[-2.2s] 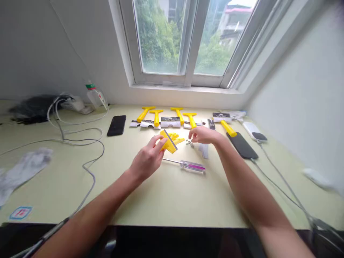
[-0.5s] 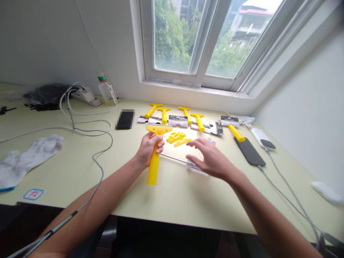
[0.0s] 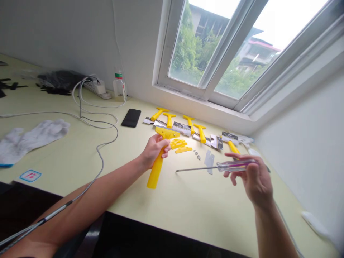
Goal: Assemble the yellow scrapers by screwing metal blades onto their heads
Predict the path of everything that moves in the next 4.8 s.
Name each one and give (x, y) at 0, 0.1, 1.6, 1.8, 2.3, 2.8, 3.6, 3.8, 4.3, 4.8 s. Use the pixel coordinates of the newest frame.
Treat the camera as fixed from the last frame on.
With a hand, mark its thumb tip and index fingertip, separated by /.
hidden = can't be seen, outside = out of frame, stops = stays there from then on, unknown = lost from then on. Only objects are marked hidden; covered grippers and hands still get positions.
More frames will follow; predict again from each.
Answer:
yellow scraper: (161, 154) (161, 155) (164, 160) (164, 161) (162, 155) stops
screwdriver with clear and purple handle: (221, 167) (226, 163) (224, 164) (226, 167) (219, 153) (219, 151) (216, 151) stops
left hand: (174, 142)/(170, 138) (174, 143)/(170, 139) (177, 150)/(173, 146) (179, 153)/(176, 148) (175, 147)/(172, 142) stops
right hand: (251, 165)/(241, 160) (258, 158)/(248, 154) (268, 184)/(261, 172) (273, 182)/(262, 172) (237, 160)/(246, 149) (236, 158)/(244, 146) (232, 156)/(239, 146) (235, 157)/(240, 146) (231, 156)/(235, 145) (233, 156)/(236, 147)

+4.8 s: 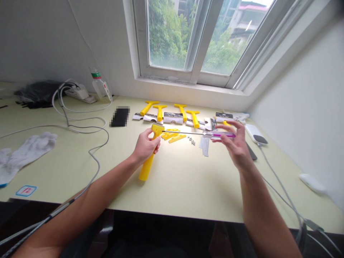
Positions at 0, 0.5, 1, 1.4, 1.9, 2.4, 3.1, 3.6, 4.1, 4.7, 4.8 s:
yellow scraper: (151, 149) (150, 148) (140, 137) (144, 140) (144, 141) (152, 150) (159, 129) (162, 131) (156, 147) (156, 151) (157, 151)
screwdriver with clear and purple handle: (206, 135) (204, 134) (187, 143) (172, 160) stops
left hand: (163, 138)/(160, 135) (162, 137)/(159, 133) (147, 125)/(142, 121) (151, 128)/(147, 123) (151, 127)/(147, 124) (161, 133)/(160, 129) (162, 135)/(165, 132) (162, 138)/(168, 132) (167, 138)/(166, 132) stops
right hand: (221, 135)/(225, 125) (216, 138)/(221, 124) (196, 148)/(194, 136) (173, 149)/(174, 150) (160, 132)/(161, 134) (166, 128)/(166, 130) (169, 132)/(170, 132) (189, 125)/(188, 127) (196, 143)/(195, 143) (194, 147)/(193, 148) (192, 147)/(189, 147)

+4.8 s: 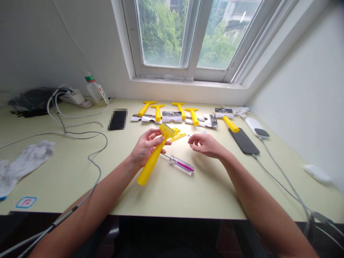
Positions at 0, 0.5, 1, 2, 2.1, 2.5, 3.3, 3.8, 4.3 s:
yellow scraper: (156, 152) (159, 158) (162, 159) (151, 149) (149, 146) (145, 142) (150, 149) (150, 148) (148, 147)
screwdriver with clear and purple handle: (174, 160) (174, 160) (174, 160) (175, 158) (179, 152) (202, 134) (203, 126) stops
left hand: (166, 138)/(162, 132) (171, 145)/(169, 140) (174, 149)/(173, 144) (159, 134)/(155, 128) (157, 132)/(153, 126) (151, 129)/(147, 123) (160, 135)/(156, 130) (159, 134)/(154, 130) (156, 132)/(151, 128)
right hand: (192, 145)/(190, 146) (180, 143)/(177, 142) (177, 143)/(178, 141) (185, 164)/(179, 155) (189, 154)/(185, 146) (224, 122)/(219, 124) (226, 120)/(222, 121) (218, 124)/(219, 122) (214, 134)/(217, 125)

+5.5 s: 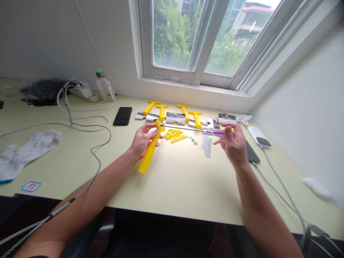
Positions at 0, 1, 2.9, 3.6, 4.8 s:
screwdriver with clear and purple handle: (205, 131) (205, 131) hidden (204, 133) (192, 167)

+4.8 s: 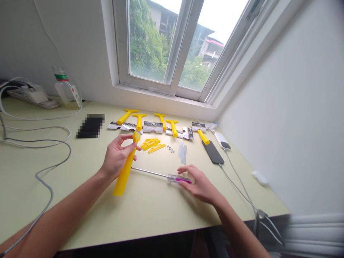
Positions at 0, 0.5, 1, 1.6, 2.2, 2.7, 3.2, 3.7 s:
yellow scraper: (128, 163) (130, 160) (131, 160) (132, 161) (129, 159) (119, 144) (122, 141) (121, 144)
black and white packaging card: (187, 133) (187, 133) (189, 133) (192, 133) (176, 128) (129, 164) (135, 162) (135, 169)
left hand: (140, 142)/(135, 137) (141, 144)/(137, 135) (142, 144)/(140, 137) (142, 145)/(141, 139) (133, 141)/(132, 136) (116, 136)/(111, 130) (123, 134)/(101, 123) (120, 133)/(113, 125)
right hand: (183, 177)/(180, 169) (189, 134)/(192, 137) unknown

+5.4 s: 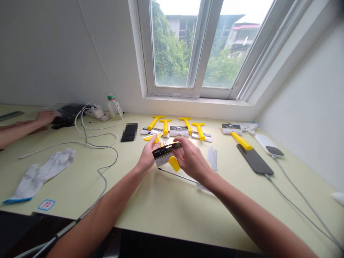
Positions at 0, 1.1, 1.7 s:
yellow scraper: hidden (187, 154) (233, 144)
black and white packaging card: (167, 154) (177, 138) (223, 129)
right hand: (175, 151)/(173, 144) (185, 135)/(184, 135) (229, 128)/(229, 127)

